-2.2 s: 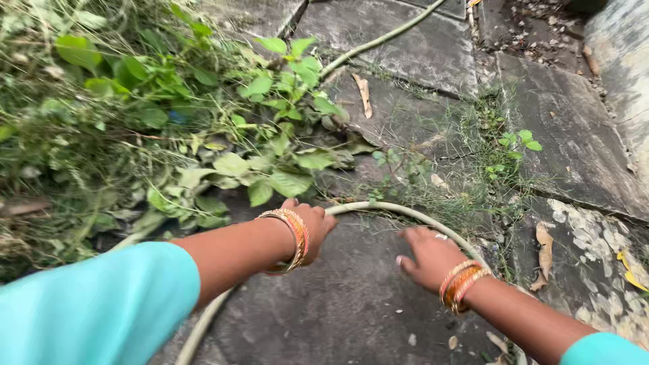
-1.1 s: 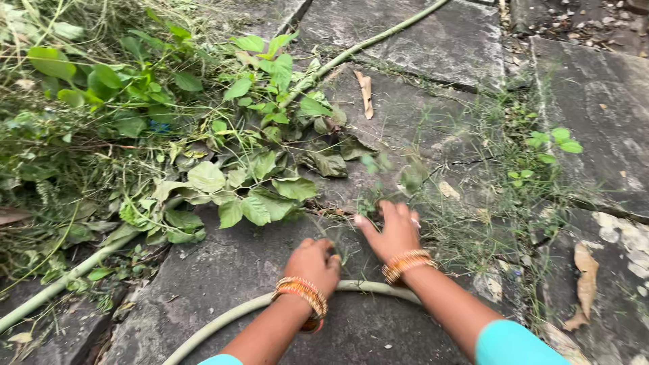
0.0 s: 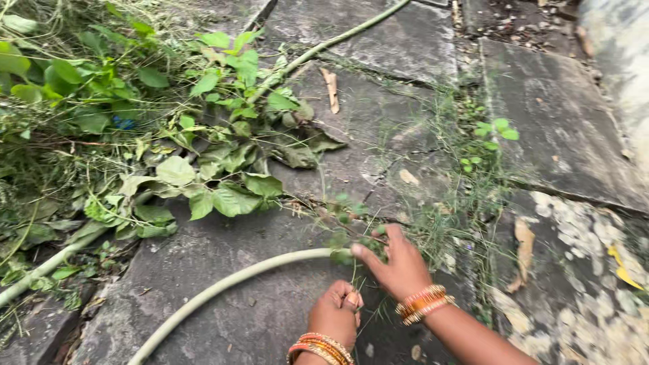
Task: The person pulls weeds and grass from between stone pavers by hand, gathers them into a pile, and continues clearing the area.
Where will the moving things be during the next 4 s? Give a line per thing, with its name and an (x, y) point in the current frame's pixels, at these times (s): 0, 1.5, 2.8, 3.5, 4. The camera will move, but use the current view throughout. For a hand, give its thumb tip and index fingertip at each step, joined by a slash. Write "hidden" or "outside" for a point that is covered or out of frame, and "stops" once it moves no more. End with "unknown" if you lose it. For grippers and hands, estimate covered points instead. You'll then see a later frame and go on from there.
bunch of grass and small weeds: (370, 233) (460, 217) (298, 243) (328, 220) (365, 237)
left hand: (357, 297)/(359, 305) (423, 253)/(416, 217) (294, 250)/(303, 257) (327, 234)/(329, 236) (351, 257)/(354, 258)
right hand: (360, 253)/(381, 241) (458, 224)/(462, 214) (361, 306)/(344, 280) (405, 307)/(405, 283) (400, 302)/(388, 315)

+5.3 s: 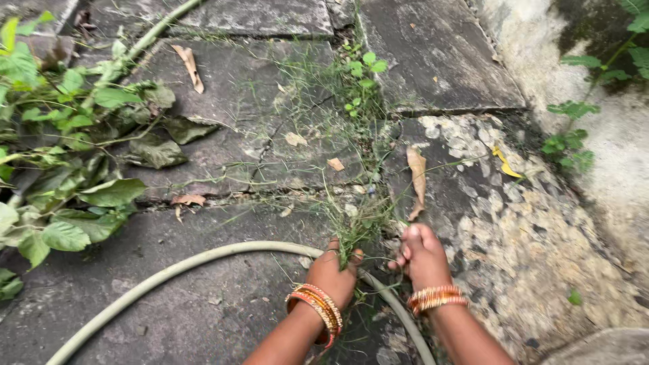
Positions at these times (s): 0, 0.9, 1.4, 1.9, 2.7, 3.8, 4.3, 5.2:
bunch of grass and small weeds: (357, 228) (301, 187) (225, 185) (203, 227) (230, 282) outside (36, 357) outside
left hand: (360, 252)/(338, 239) (314, 207)/(303, 201) (230, 203)/(223, 202) (215, 241)/(207, 244) (236, 285)/(260, 310) outside outside outside
right hand: (411, 227)/(401, 235) (402, 241)/(393, 215) (386, 182)/(381, 188) (383, 179)/(374, 189) (218, 326)/(216, 348) (180, 269)/(135, 207) (236, 233)/(230, 237) outside

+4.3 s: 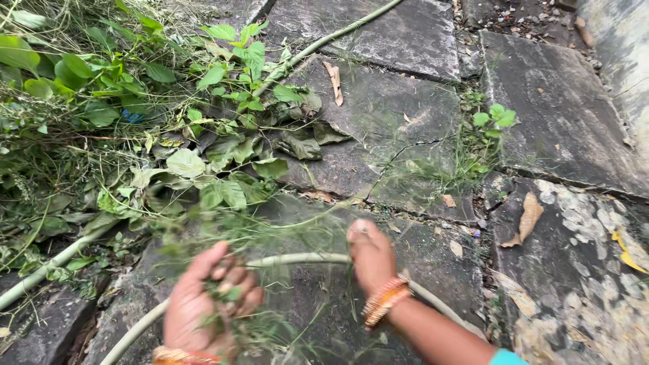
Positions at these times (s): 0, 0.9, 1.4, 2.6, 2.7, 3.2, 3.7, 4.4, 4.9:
bunch of grass and small weeds: (228, 279) (196, 309) (270, 310) (285, 195) (230, 181) outside outside outside hidden
left hand: (216, 243)/(212, 276) (188, 308)/(187, 342) (263, 305)/(266, 330) (285, 225)/(290, 221) (234, 214)/(246, 217) (19, 151)/(73, 190) outside outside outside
right hand: (354, 235)/(349, 237) (269, 334)/(255, 319) outside/(326, 364) (306, 236)/(293, 224) (253, 220)/(264, 247) outside/(92, 181) outside outside (14, 197)/(26, 149)

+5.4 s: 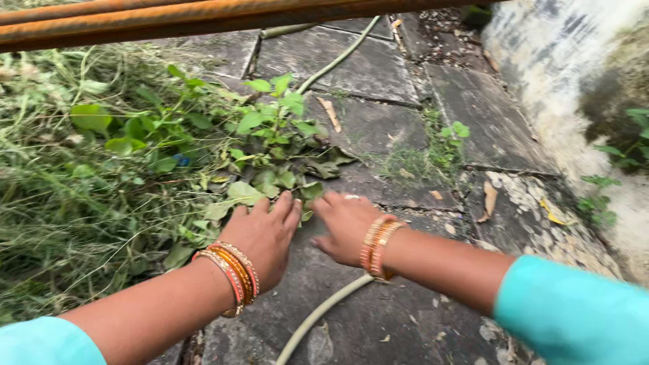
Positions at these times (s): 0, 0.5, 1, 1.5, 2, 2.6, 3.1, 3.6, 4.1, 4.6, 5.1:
left hand: (278, 251)/(293, 200) (364, 251)/(376, 205) (454, 260)/(453, 224) (476, 274)/(473, 267) (486, 283)/(484, 281) (496, 265)/(482, 239) (492, 262)/(496, 261) (483, 258)/(471, 260) (484, 262)/(473, 262) (484, 260)/(474, 256) (487, 240)/(477, 225)
right hand: (316, 242)/(317, 207) (468, 255)/(466, 226) (511, 246)/(510, 231) (508, 284)/(504, 288) (505, 298)/(503, 286) (546, 289)/(541, 295) (525, 284)/(530, 264) (512, 274)/(506, 257) (506, 259)/(501, 255) (502, 269)/(506, 270) (502, 228)/(501, 225)

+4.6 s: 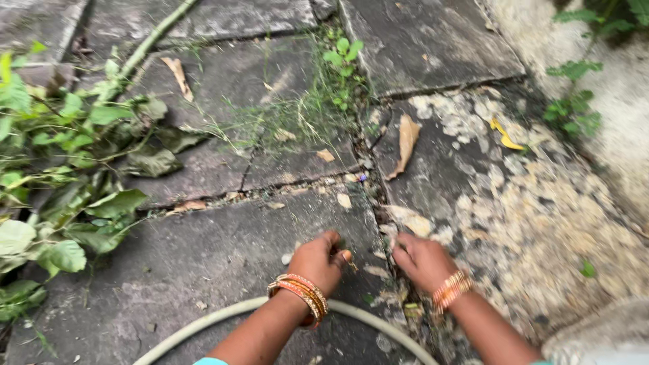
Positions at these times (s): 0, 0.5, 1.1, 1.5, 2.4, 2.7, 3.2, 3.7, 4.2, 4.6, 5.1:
clump of grass with broadleaf weed: (319, 93) (319, 93) (319, 93) (319, 93) (319, 93) (319, 93) (319, 93) (319, 93) (333, 67) (337, 69) (338, 109)
left hand: (349, 253)/(339, 247) (357, 219)/(350, 197) (326, 190)/(319, 181) (328, 179)/(320, 174) (341, 171)/(329, 167) (307, 159)/(301, 149) (270, 115)/(264, 104) (262, 101)/(255, 95) (284, 91)/(278, 86) (288, 87)/(284, 80) (296, 127)/(298, 116)
right hand: (390, 250)/(398, 247) (402, 184)/(404, 178) (414, 183)/(400, 172) (394, 193)/(376, 171) (395, 176)/(390, 180) (358, 145)/(371, 129) (299, 144)/(322, 100) (281, 103)/(328, 64) (295, 97)/(309, 50) (320, 76)/(320, 80) (322, 131)/(332, 136)

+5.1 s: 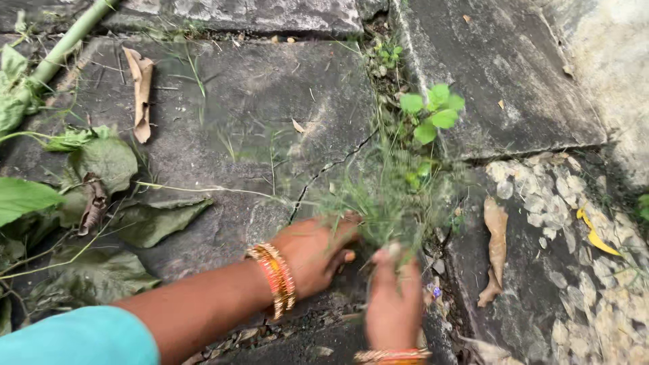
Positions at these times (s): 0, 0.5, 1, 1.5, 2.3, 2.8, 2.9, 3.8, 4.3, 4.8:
clump of grass with broadleaf weed: (396, 193) (412, 137) (420, 147) (427, 162) (397, 184) (400, 118) (402, 113) (430, 139) (406, 181) (246, 171)
left hand: (358, 254)/(361, 231) (369, 203)/(359, 191) (393, 165)/(369, 157) (396, 190)/(381, 201) (350, 207)/(348, 212) (352, 171)/(318, 93) (354, 173)/(316, 96) (411, 192)/(399, 145) (314, 213)/(309, 197) (178, 200)/(169, 190)
right hand: (386, 246)/(395, 248) (406, 190)/(434, 171) (428, 186)/(427, 180) (451, 199)/(453, 184) (400, 236)/(416, 221) (379, 159)/(447, 127) (371, 154)/(432, 113) (432, 163)/(418, 163) (405, 212)/(409, 193) (267, 224)/(275, 177)

